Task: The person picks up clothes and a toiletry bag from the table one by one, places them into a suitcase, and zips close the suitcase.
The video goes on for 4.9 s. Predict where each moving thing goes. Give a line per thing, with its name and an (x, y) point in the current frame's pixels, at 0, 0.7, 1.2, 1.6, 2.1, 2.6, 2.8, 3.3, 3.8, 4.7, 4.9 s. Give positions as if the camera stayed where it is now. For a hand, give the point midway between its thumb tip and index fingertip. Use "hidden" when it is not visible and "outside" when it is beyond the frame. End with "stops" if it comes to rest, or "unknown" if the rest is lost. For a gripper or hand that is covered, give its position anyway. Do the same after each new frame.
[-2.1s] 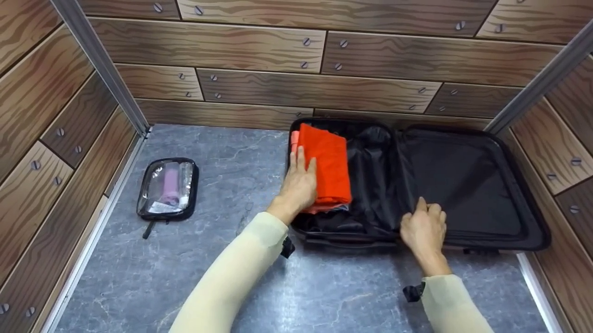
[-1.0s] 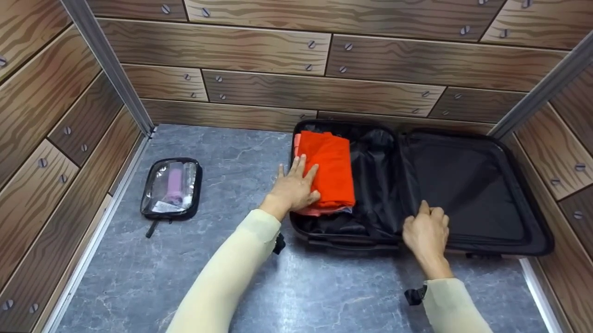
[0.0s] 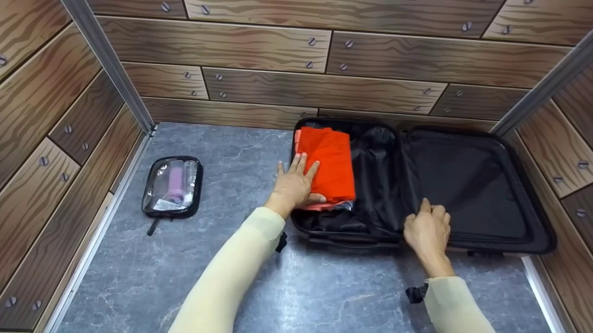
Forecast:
clear toiletry bag with black trim: (172, 187) (172, 187) (172, 187) (172, 187) (172, 187) (175, 185) (175, 185) (175, 183) (181, 179) (200, 167) (211, 162)
left hand: (330, 184) (327, 185) (290, 171) (232, 177) (190, 185) (181, 192) (178, 194) (177, 196) (179, 187) (196, 169) (206, 166)

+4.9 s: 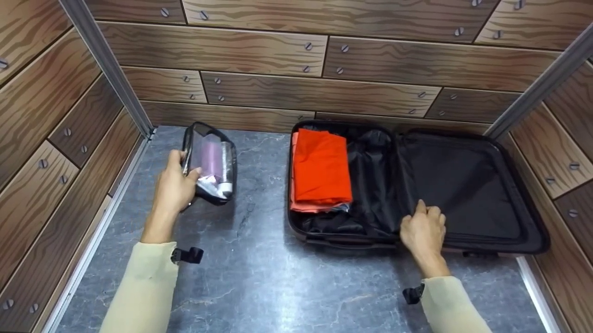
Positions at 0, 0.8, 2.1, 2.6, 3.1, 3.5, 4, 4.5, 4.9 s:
clear toiletry bag with black trim: (209, 164) (302, 155) (367, 169) (369, 182) stops
left hand: (205, 168) (289, 161) (362, 177) (360, 185) (361, 191) (362, 191) (358, 187) (358, 198) (342, 185)

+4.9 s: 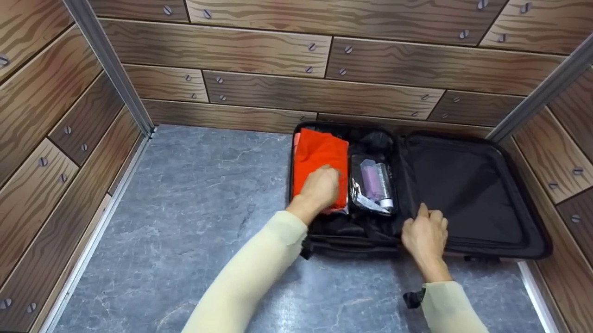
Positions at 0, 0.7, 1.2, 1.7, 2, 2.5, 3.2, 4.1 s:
left hand: (343, 187) (308, 181) (301, 193) (302, 198) (301, 200) stops
right hand: (423, 213) (423, 214) (423, 214) (423, 214) (423, 214) (423, 214) (423, 213) (479, 237)

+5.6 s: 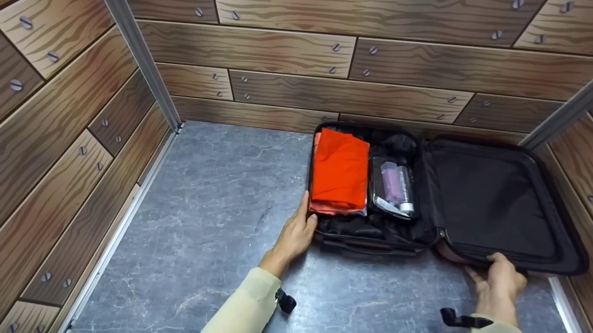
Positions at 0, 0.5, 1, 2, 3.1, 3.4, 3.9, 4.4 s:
rose-gold hard-shell suitcase: (435, 195) (435, 195) (438, 194) (440, 192) (439, 185) (439, 181) (439, 167) (418, 171)

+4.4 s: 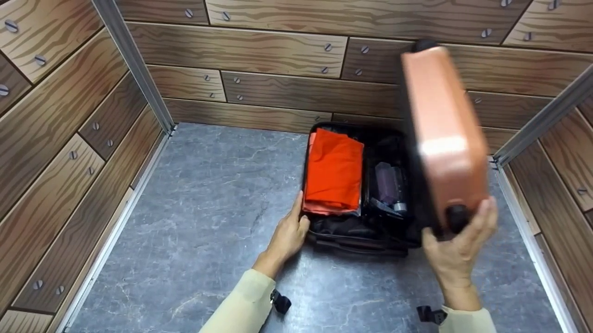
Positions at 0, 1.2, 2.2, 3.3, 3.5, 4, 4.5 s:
rose-gold hard-shell suitcase: (410, 170) (375, 174) (372, 175) (353, 177) stops
left hand: (312, 206) (310, 208) (318, 198) (300, 206) (298, 206) (296, 200) (307, 211)
right hand: (461, 218) (391, 228) (442, 205) (421, 203) (419, 203) (425, 205) (423, 225)

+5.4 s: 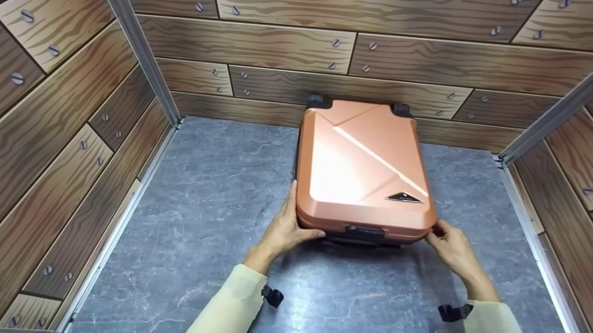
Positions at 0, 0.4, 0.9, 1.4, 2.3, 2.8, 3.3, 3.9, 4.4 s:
left hand: (318, 209) (326, 205) (328, 203) (328, 202) (328, 202) (327, 201) (326, 200) (325, 200) (314, 189)
right hand: (429, 233) (431, 232) (433, 236) (432, 238) (428, 243) (428, 243) (426, 250) (419, 254) (419, 254)

